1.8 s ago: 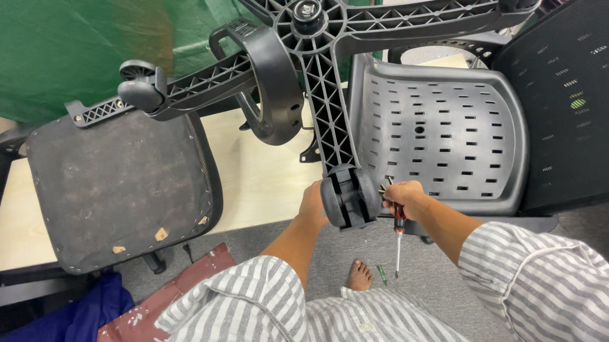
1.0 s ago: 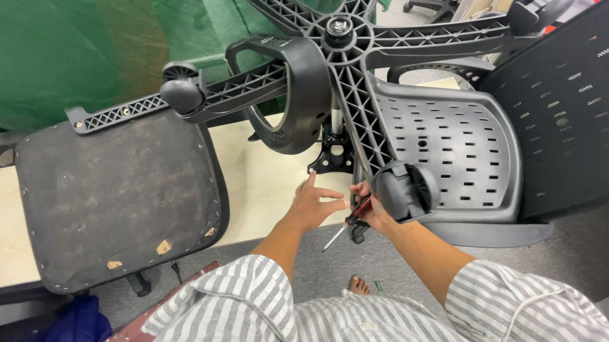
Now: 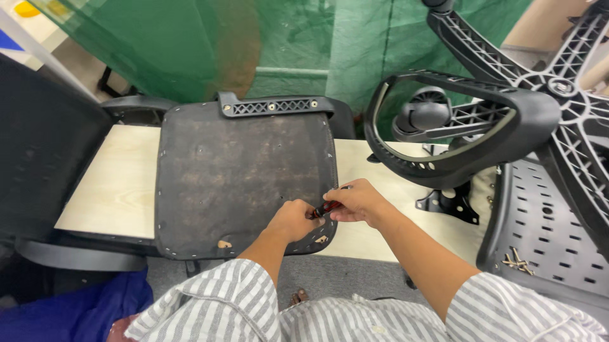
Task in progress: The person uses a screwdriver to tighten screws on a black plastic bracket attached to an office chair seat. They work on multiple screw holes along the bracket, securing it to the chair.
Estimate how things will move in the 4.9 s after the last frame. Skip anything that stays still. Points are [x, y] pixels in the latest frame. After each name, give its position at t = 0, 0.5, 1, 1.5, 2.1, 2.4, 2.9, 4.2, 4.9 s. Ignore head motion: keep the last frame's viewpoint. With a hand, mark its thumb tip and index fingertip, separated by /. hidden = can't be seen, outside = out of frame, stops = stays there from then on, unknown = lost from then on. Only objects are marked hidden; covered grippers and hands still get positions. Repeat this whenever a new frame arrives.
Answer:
red and black screwdriver: [324, 208] [310, 201] [305, 193] [300, 195] [288, 172] [295, 155] [301, 146] [271, 157] [261, 160]
black chair seat with armrest bracket: [245, 179] [245, 179] [245, 179] [245, 179] [245, 179] [280, 212] [293, 208] [232, 234] [202, 243]
left hand: [322, 221]/[315, 217] [311, 214]/[303, 210] [310, 211]/[302, 203] [317, 207]/[298, 206] [246, 195]/[237, 178] [263, 170]/[228, 145] [269, 172]/[238, 140] [227, 190]/[201, 153] [205, 184]/[168, 154]
right hand: [327, 195]/[330, 201] [310, 191]/[318, 195] [303, 195]/[314, 178] [306, 201]/[311, 188] [285, 179]/[288, 169] [287, 160]/[291, 151] [294, 152]/[298, 142] [255, 149]/[259, 147] [237, 155]/[244, 165]

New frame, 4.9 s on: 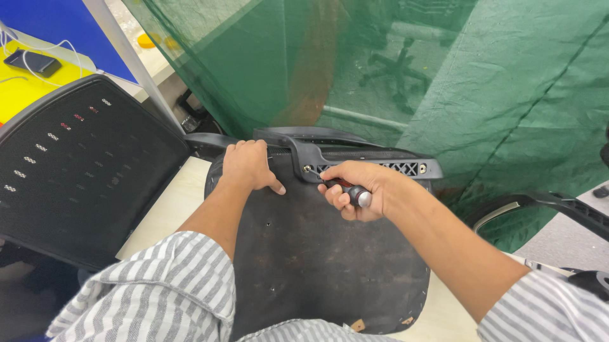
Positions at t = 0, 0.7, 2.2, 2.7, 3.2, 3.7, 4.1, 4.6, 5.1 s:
red and black screwdriver: [343, 188] [339, 198] [330, 172] [316, 176] hidden hidden hidden hidden hidden
black chair seat with armrest bracket: [322, 239] [309, 247] [315, 253] [313, 255] [315, 252] [315, 249] [310, 248] stops
left hand: [282, 194]/[261, 159] [283, 188]/[257, 149] [301, 178]/[255, 155] [301, 178]/[254, 154] [300, 177]/[254, 151] [298, 178]/[255, 151] [300, 180]/[254, 153] [294, 175]/[253, 152] [295, 180]/[253, 154]
right hand: [323, 177]/[327, 188] [315, 184]/[333, 202] [329, 180]/[329, 180] [312, 178]/[332, 183] [315, 191]/[310, 183] [300, 182]/[312, 176] [303, 183]/[306, 173] [288, 172]/[312, 180] [299, 185]/[305, 179]

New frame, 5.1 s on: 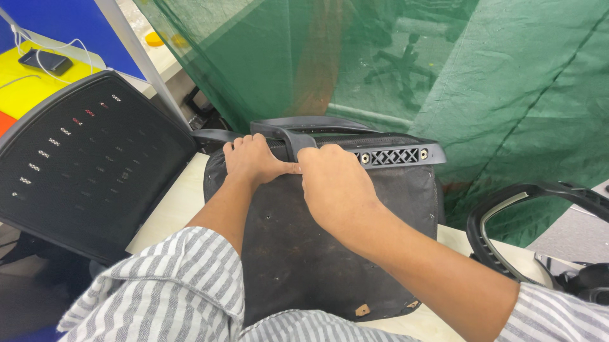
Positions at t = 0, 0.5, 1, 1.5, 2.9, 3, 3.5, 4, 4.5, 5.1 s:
right hand: [308, 175]/[313, 170] [303, 168]/[324, 167] [335, 183]/[330, 177] [309, 173]/[331, 178] [307, 173]/[310, 163] [305, 168]/[309, 157] [298, 171]/[316, 158] [299, 173]/[308, 147] [305, 161]/[330, 149] [298, 176]/[317, 156]

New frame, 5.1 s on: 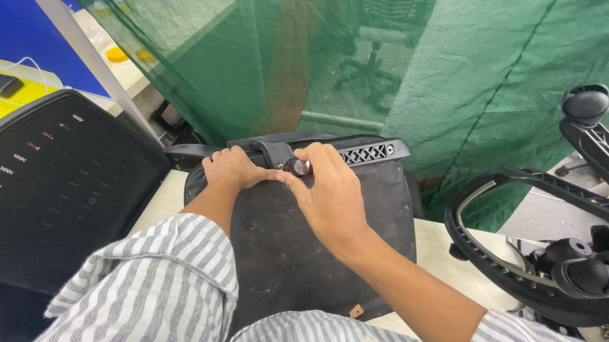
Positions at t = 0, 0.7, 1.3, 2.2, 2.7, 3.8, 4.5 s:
left hand: [287, 180]/[239, 163] [284, 180]/[238, 162] [282, 179]/[235, 164] [283, 179]/[238, 165] [285, 177]/[240, 164] [272, 178]/[232, 162] [274, 182]/[231, 166]
right hand: [282, 175]/[299, 155] [304, 178]/[295, 160] [286, 170]/[301, 161] [291, 176]/[310, 162] [303, 182]/[300, 173] [271, 181]/[280, 162] [278, 178]/[279, 156]

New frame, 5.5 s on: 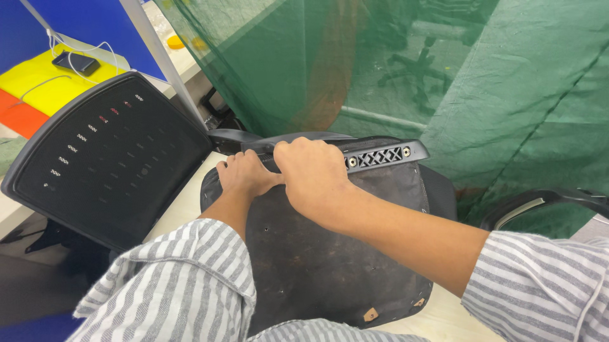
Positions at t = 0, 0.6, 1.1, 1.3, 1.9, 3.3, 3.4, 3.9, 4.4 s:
red and black screwdriver: hidden hidden hidden hidden hidden [327, 198] [323, 202] [323, 200] [318, 209]
left hand: [291, 179]/[254, 164] [289, 174]/[255, 163] [296, 182]/[255, 163] [293, 179]/[255, 161] [289, 180]/[253, 161] [302, 181]/[257, 157] stops
right hand: [296, 181]/[294, 166] [287, 165]/[302, 157] [300, 182]/[294, 159] [287, 181]/[308, 166] [294, 180]/[303, 158] [328, 181]/[307, 193] [324, 186]/[304, 197] [316, 173]/[305, 181] [309, 180]/[302, 188]

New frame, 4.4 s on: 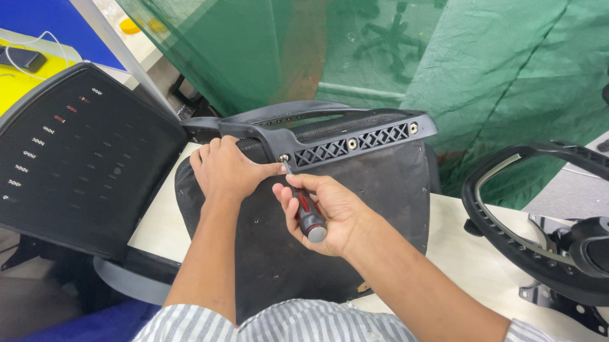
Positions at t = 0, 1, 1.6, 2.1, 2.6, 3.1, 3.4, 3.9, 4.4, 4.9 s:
red and black screwdriver: [304, 206] [315, 207] [317, 200] [308, 202] [310, 202] [310, 198] [317, 185] [311, 199] [310, 197] [308, 206]
right hand: [291, 176]/[284, 185] [312, 182]/[287, 192] [299, 169]/[295, 185] [301, 178]/[284, 188] [308, 175]/[294, 193] [305, 180]/[284, 180] [306, 166]/[291, 175] [308, 177]/[293, 184] [303, 173]/[287, 184] [309, 186]/[285, 192]

